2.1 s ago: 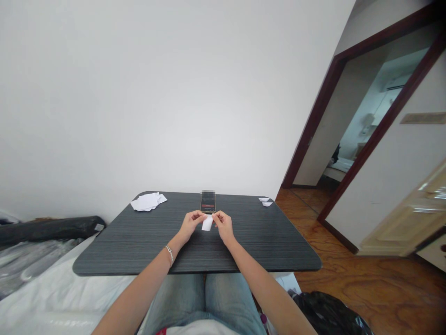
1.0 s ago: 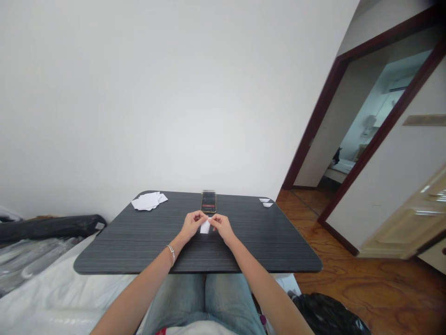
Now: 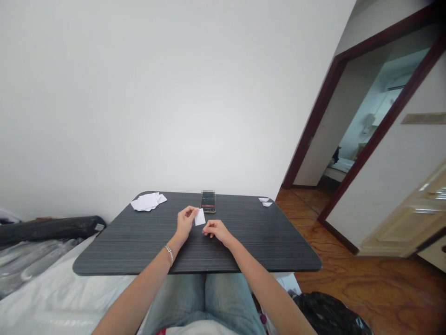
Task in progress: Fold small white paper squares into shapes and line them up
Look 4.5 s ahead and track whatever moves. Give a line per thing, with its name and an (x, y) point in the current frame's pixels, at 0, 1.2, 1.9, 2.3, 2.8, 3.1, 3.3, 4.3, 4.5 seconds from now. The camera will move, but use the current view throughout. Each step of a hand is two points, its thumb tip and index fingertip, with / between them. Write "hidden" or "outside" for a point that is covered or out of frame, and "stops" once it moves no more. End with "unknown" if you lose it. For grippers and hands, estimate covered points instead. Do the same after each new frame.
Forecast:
small white paper square: (200, 218) (210, 228) (203, 219) (204, 218) (202, 220) (203, 221) (203, 223) (207, 217) (205, 218)
left hand: (199, 211)/(199, 213) (209, 219)/(208, 224) (200, 211)/(200, 216) (201, 211)/(198, 219) (200, 210)/(201, 215) (202, 212)/(200, 217) (204, 214)/(202, 219) stops
right hand: (203, 229)/(206, 231) (210, 219)/(211, 223) stops

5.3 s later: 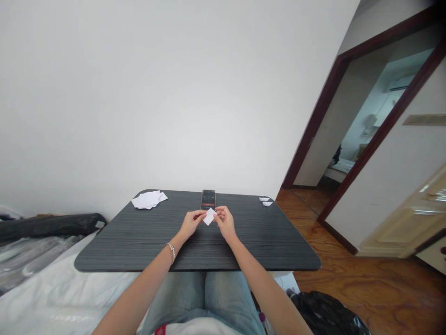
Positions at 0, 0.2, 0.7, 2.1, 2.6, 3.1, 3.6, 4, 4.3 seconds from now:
left hand: (207, 215)/(210, 214) (207, 216)/(209, 208) (206, 214)/(208, 211) (208, 218)/(208, 219) (207, 213)/(202, 213) (211, 217)/(207, 224) (213, 219)/(208, 227) (211, 217)/(207, 225) (209, 222)/(205, 228)
right hand: (214, 215)/(215, 211) (215, 214)/(216, 210) (214, 214)/(215, 213) (212, 217)/(212, 222) (212, 214)/(212, 220) (215, 219)/(212, 227) (217, 224)/(218, 233) (216, 226)/(217, 234) (214, 227)/(215, 236)

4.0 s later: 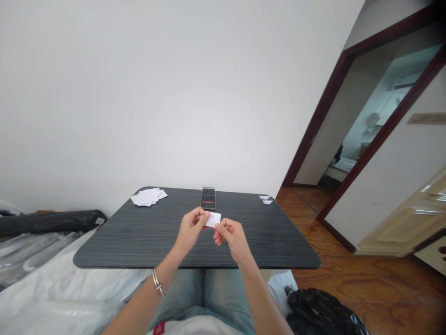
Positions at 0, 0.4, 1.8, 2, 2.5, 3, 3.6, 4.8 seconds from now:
left hand: (211, 215)/(207, 223) (209, 220)/(205, 226) (210, 223)/(204, 229) (211, 224)/(205, 229) (212, 224)/(207, 216) (212, 225)/(209, 224) (211, 222)/(207, 220) (213, 227)/(212, 221)
right hand: (216, 224)/(217, 232) (214, 225)/(214, 234) (219, 227)/(215, 237) (216, 229)/(216, 238) (215, 230)/(218, 240) (214, 231)/(218, 240) (216, 231)/(216, 236) (219, 233)/(218, 234)

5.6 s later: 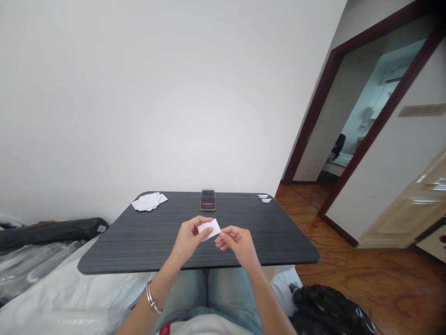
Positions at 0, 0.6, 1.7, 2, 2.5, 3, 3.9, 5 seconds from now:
small white paper square: (210, 228) (211, 229) (210, 236) (210, 237) (210, 239) (210, 238) (214, 231) (212, 230)
left hand: (214, 229)/(214, 222) (215, 229)/(214, 223) (219, 234)/(219, 232) (219, 233)/(217, 232) (220, 235)/(219, 234) (219, 234)/(218, 231) (216, 230)/(213, 228) (205, 221)/(208, 236)

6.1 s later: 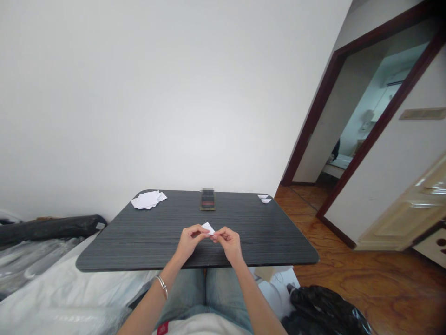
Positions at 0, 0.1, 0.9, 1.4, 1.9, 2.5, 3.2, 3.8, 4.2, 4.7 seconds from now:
left hand: (209, 234)/(209, 234) (209, 233)/(210, 235) (209, 232)/(203, 236) (208, 231)/(205, 234) (207, 230)/(204, 233) (207, 230)/(205, 235) (208, 232)/(204, 233) (208, 233)/(203, 229) (205, 228)/(205, 221) (213, 235)/(212, 238)

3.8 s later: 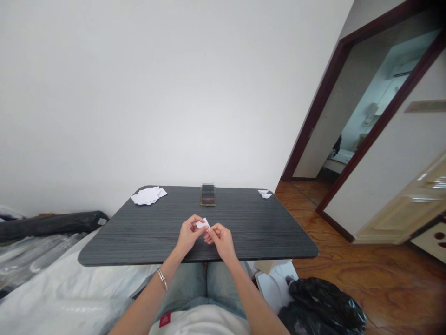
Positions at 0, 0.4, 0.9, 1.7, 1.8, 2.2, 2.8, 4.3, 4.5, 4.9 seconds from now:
left hand: (208, 228)/(203, 224) (205, 224)/(205, 217) (213, 230)/(212, 233) (210, 227)/(209, 236) (209, 228)/(209, 236) (206, 226)/(209, 238) (211, 230)/(208, 236) (207, 226)/(208, 238) (205, 225)/(206, 238) (203, 225)/(204, 222)
right hand: (209, 229)/(208, 234) (209, 229)/(209, 235) (214, 229)/(214, 237) (216, 229)/(216, 238) (216, 229)/(216, 237) (216, 229)/(216, 238) (215, 230)/(215, 238) (215, 230)/(211, 237) stops

